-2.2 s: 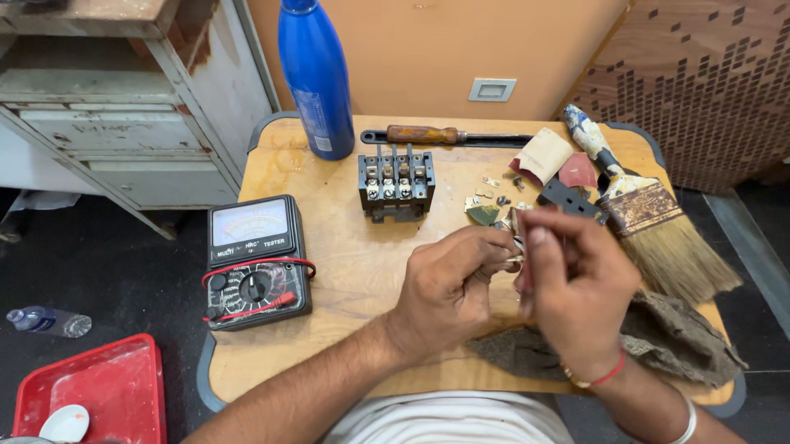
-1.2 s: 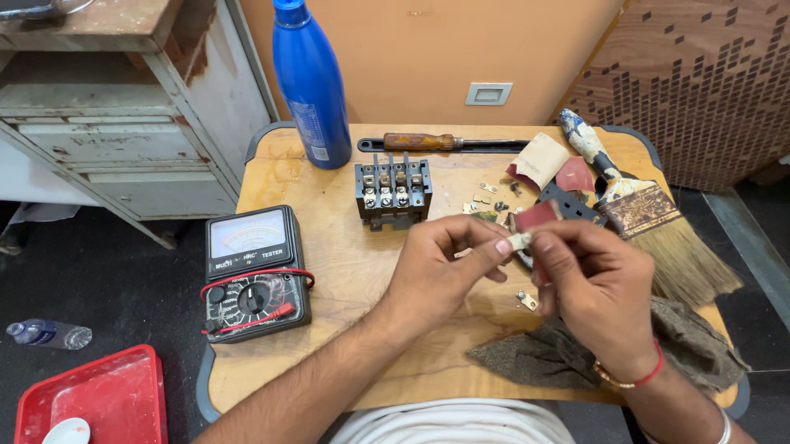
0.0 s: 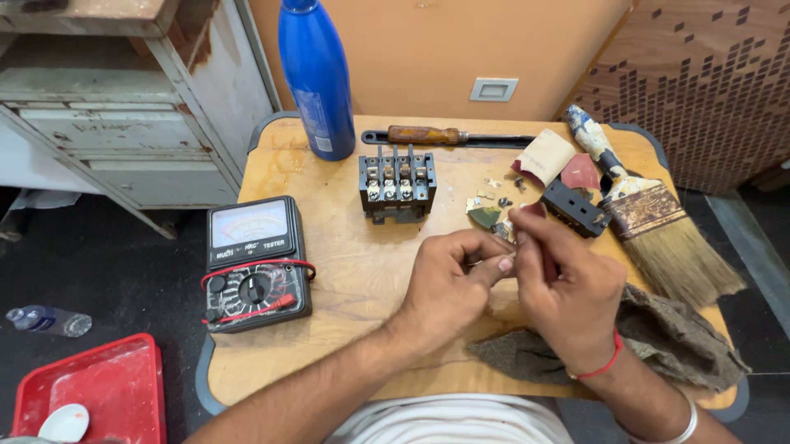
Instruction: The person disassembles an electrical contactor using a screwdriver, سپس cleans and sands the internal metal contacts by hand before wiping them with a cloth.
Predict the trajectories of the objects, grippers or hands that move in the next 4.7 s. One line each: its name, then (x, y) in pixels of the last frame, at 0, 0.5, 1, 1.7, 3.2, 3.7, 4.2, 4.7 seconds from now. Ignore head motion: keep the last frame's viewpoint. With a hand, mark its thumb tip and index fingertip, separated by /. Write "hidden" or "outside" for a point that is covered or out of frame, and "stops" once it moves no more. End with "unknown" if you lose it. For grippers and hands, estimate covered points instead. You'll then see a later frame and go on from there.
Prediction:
folded red sandpaper: (531, 228) (526, 239) (525, 250) (530, 252) (536, 240) (524, 234) (527, 231) (594, 205)
small metal contact strip: (512, 257) hidden hidden hidden (508, 238) (513, 256) (518, 253) (525, 239)
left hand: (508, 262)/(509, 264) (506, 257)/(509, 258) (501, 247)/(507, 245) (502, 249)/(509, 251) (498, 245)/(501, 252) (512, 261)/(511, 266) (517, 258)/(520, 261) (512, 252)/(516, 250)
right hand: (524, 241)/(523, 218) (516, 240)/(523, 213) (514, 252)/(522, 224) (519, 249)/(522, 225) (544, 243)/(541, 207) (531, 236)/(535, 211) (537, 228)/(536, 202) (613, 197)/(591, 188)

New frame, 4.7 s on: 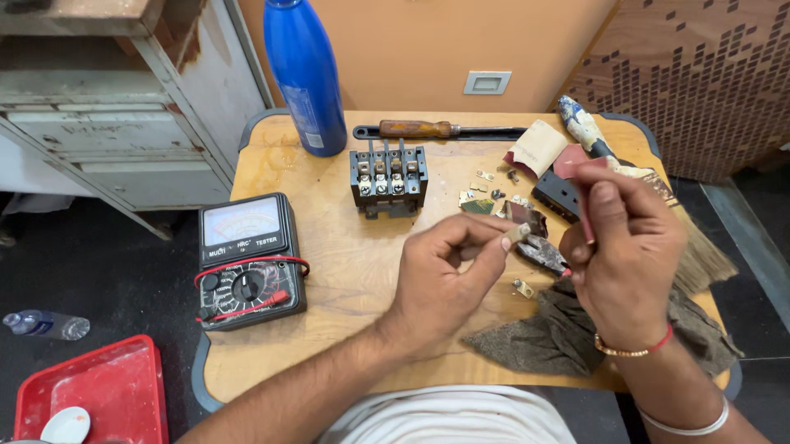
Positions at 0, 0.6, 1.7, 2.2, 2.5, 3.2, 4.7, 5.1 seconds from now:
folded red sandpaper: (585, 197) (569, 219) (532, 214) (530, 225) (533, 217) (547, 231) (560, 203) (558, 228)
small metal contact strip: (517, 233) (537, 245) (513, 247) (513, 249) (511, 248) (517, 256) (534, 256) (525, 246)
left hand: (504, 246)/(509, 244) (522, 261)/(521, 234) (506, 262)/(503, 250) (509, 259)/(505, 250) (501, 259)/(499, 252) (506, 265)/(507, 255) (506, 273)/(518, 270) (500, 257)/(510, 255)
right hand: (604, 189)/(581, 181) (559, 248)/(564, 236) (534, 224)/(530, 204) (537, 236)/(533, 208) (536, 235)/(531, 206) (542, 232)/(537, 201) (556, 202)/(562, 156) (556, 261)/(540, 255)

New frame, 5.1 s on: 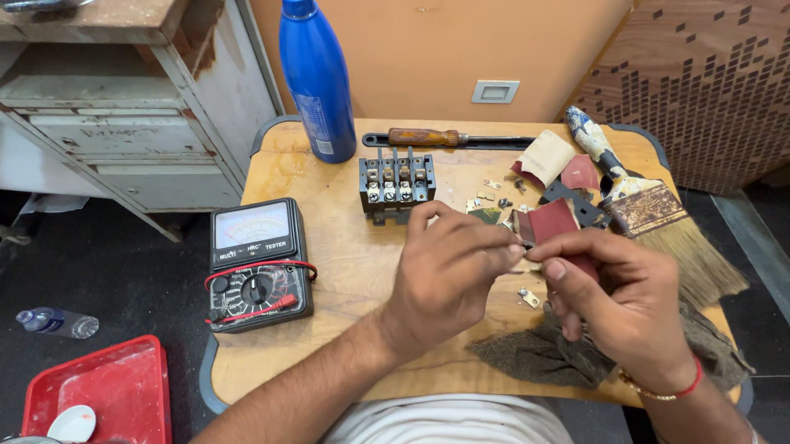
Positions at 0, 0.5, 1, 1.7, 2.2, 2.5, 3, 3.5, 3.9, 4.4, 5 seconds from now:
folded red sandpaper: (558, 232) (535, 244) (538, 243) (530, 221) (517, 238) (513, 233) (512, 235) (511, 234) (579, 232) (562, 230) (562, 230)
small metal contact strip: (525, 250) (498, 248) (504, 256) (505, 234) hidden hidden hidden (496, 235) (505, 241) (496, 238) hidden
grey-brown cloth rag: (574, 352) (574, 352) (574, 352) (574, 352) (574, 352) (574, 352) (574, 352) (574, 352) (574, 352) (579, 336) (546, 267)
left hand: (499, 261)/(509, 259) (505, 258)/(506, 244) (504, 261)/(506, 255) (494, 242)/(485, 237) (469, 257)/(489, 246) (473, 262)/(490, 252) (473, 266)/(492, 254) (475, 254)/(492, 243) (497, 245)/(498, 243) (488, 232)/(489, 235) (526, 276)/(528, 248)
right hand: (556, 265)/(540, 259) (542, 274)/(515, 234) (537, 267)/(514, 230) (518, 254)/(512, 247) (541, 279)/(514, 257) (519, 257)/(516, 219) (519, 257)/(509, 211) (520, 252)/(501, 219) (578, 249)/(600, 187) (579, 312)/(568, 280) (556, 221)/(555, 217)

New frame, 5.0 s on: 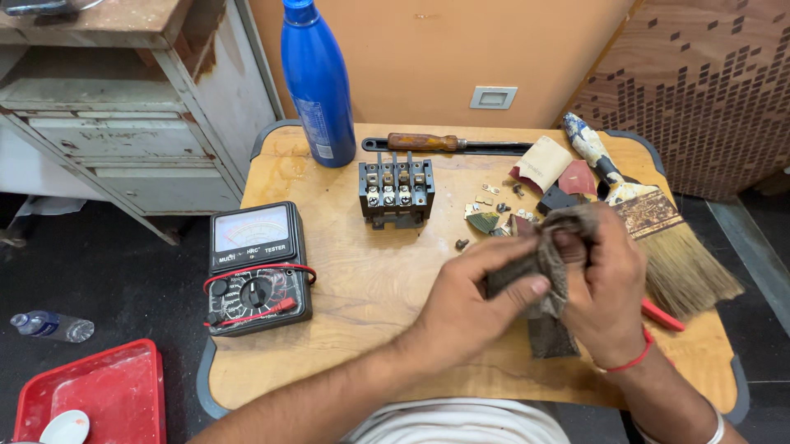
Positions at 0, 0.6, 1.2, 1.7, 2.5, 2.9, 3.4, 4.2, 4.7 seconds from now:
small metal contact strip: hidden hidden hidden hidden (493, 219) (496, 238) (473, 223) (445, 206) (434, 198)
grey-brown cloth rag: (552, 271) (541, 253) (525, 267) (529, 293) (585, 333) (610, 351) stops
electrical contactor body: (396, 191) (396, 191) (396, 191) (396, 191) (396, 191) (396, 191) (396, 191) (411, 191) (409, 213)
left hand: (530, 280)/(532, 253) (545, 303)/(482, 298) (513, 258)/(502, 249) (516, 274)/(516, 253) (481, 222)/(493, 227) (489, 258)/(486, 246) (468, 279)/(476, 263) (420, 226)/(389, 162) (421, 279)/(385, 155)
right hand: (561, 227)/(559, 223) (570, 258)/(571, 232) (556, 260)/(556, 236) (552, 256)/(561, 247) unknown

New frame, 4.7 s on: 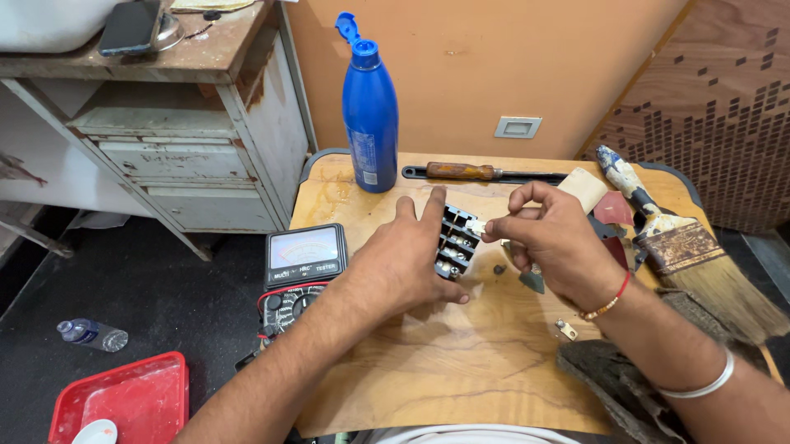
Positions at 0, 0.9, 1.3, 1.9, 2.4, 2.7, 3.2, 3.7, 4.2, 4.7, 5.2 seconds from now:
small terminal screw: (500, 269) (500, 269) (500, 269) (500, 269) (500, 269) (503, 272) (547, 268) (561, 273) (572, 259) (583, 243) hidden
left hand: (462, 304)/(429, 185) (465, 307)/(445, 208) (465, 307)/(446, 208) (458, 296)/(445, 203) (435, 270)/(446, 193) (440, 267)/(467, 192) (542, 277)/(540, 261) (559, 284)/(555, 265) (565, 254)/(573, 251) (567, 245)/(575, 236) (568, 266)/(573, 252)
right hand: (496, 224)/(512, 212) (478, 224)/(482, 203) (482, 232)/(481, 216) (529, 222)/(522, 202) (539, 257)/(538, 243) (516, 279)/(513, 259) (560, 268)/(587, 244) (578, 268)/(605, 252) (594, 252)/(618, 234) (606, 233)/(651, 218) (619, 273)/(635, 255)

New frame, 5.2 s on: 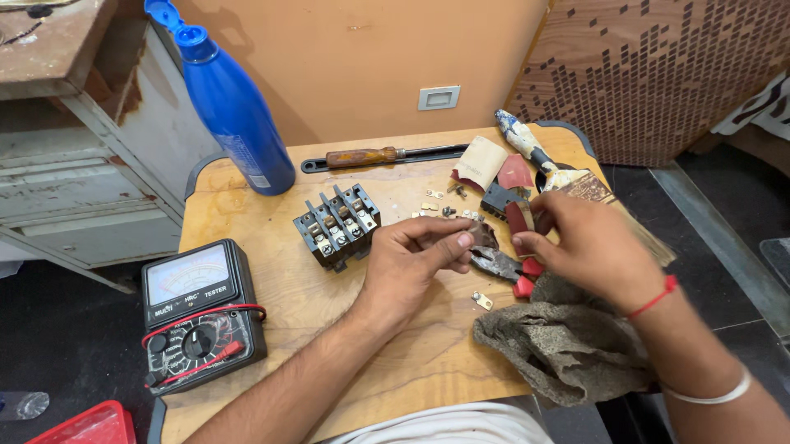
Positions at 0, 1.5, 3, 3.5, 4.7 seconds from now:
folded red sandpaper: (520, 223) (477, 242) (474, 266) (476, 265) (494, 241)
left hand: (466, 242)/(471, 226) (459, 254)/(463, 232) (468, 266)/(467, 260) (467, 267)/(465, 261) (459, 258)/(459, 253)
right hand: (522, 237)/(536, 216) (482, 245)/(489, 200) (489, 234)/(497, 217) (491, 242)/(502, 224) (486, 259)/(487, 241)

